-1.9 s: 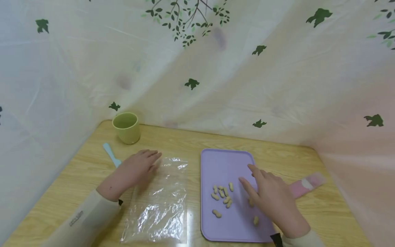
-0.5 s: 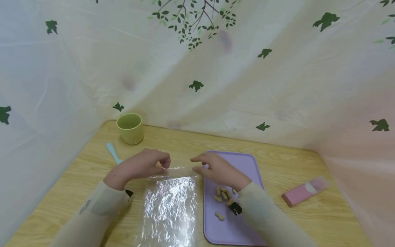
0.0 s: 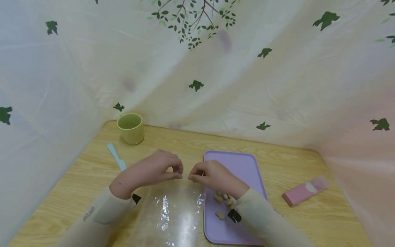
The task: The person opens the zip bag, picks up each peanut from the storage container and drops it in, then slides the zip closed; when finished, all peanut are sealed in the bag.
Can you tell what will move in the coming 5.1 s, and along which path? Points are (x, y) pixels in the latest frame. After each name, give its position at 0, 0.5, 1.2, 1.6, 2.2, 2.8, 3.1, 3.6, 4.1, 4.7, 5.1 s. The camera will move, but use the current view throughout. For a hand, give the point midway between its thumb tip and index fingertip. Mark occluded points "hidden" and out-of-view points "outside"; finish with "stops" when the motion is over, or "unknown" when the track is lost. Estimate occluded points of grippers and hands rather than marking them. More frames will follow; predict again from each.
clear plastic zip bag: (173, 211) (177, 213) (180, 211) (183, 209) (181, 197) (173, 181) (171, 181) (172, 180) (172, 174) (174, 170) (174, 169)
left hand: (181, 176) (186, 180) (192, 180) (194, 178) (182, 173) (186, 159) (185, 157) (186, 162) (188, 159) (188, 154) (188, 154)
right hand: (190, 179) (193, 178) (195, 184) (201, 180) (218, 166) (206, 172) (206, 172) (206, 173) (214, 171) (239, 183) (235, 189)

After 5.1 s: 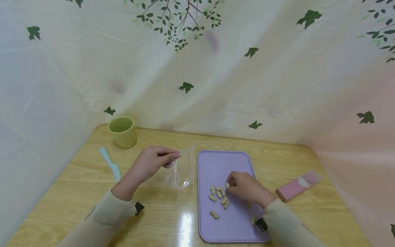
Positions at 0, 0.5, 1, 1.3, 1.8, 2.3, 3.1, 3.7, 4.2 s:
peanut in shell: (228, 186) (209, 171) (191, 170) hidden hidden hidden hidden hidden hidden
peanut in shell: (248, 204) (248, 204) (248, 204) (248, 204) (248, 204) (246, 199) (205, 170) hidden hidden
right hand: (228, 188) (210, 173) (189, 171) (197, 168) (245, 179) (246, 200) (206, 174) (200, 173) (247, 191)

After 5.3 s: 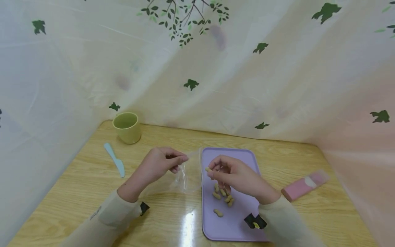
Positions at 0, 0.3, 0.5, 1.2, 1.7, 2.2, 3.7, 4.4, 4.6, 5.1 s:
peanut in shell: (209, 170) (198, 169) hidden hidden hidden hidden hidden hidden hidden hidden
right hand: (208, 173) (198, 172) (198, 172) (232, 178) (228, 189) (227, 192) (218, 172) (227, 183) (223, 184) (220, 185)

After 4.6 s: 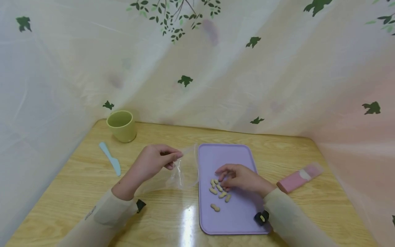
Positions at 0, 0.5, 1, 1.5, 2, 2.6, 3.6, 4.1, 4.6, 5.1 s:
peanut in shell: (217, 182) (217, 182) (216, 182) (215, 167) (201, 163) hidden hidden hidden hidden hidden
peanut in shell: (220, 188) (220, 188) (220, 188) (220, 188) (220, 188) (220, 188) (220, 188) (218, 186) (217, 186) (218, 169)
right hand: (219, 180) (216, 181) (216, 183) (215, 167) (201, 162) (205, 161) (220, 180) (219, 187) (218, 188) (219, 171)

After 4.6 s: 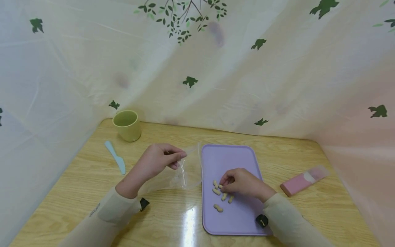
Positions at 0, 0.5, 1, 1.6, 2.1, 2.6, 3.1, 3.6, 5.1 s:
peanut in shell: (221, 187) (222, 169) (205, 166) hidden hidden hidden hidden hidden hidden
right hand: (222, 188) (223, 171) (206, 166) (208, 166) (230, 178) (233, 195) (232, 198) (232, 199) (225, 182)

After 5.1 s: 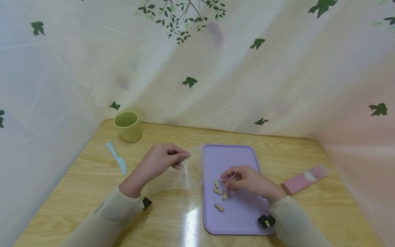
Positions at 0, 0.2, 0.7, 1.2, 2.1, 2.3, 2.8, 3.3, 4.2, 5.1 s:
peanut in shell: (225, 196) (225, 196) (225, 196) (223, 196) (221, 192) (223, 179) (203, 166) hidden hidden hidden
right hand: (225, 182) (227, 186) (226, 192) (223, 195) (224, 192) (225, 180) (206, 168) (215, 160) (217, 183) (216, 186)

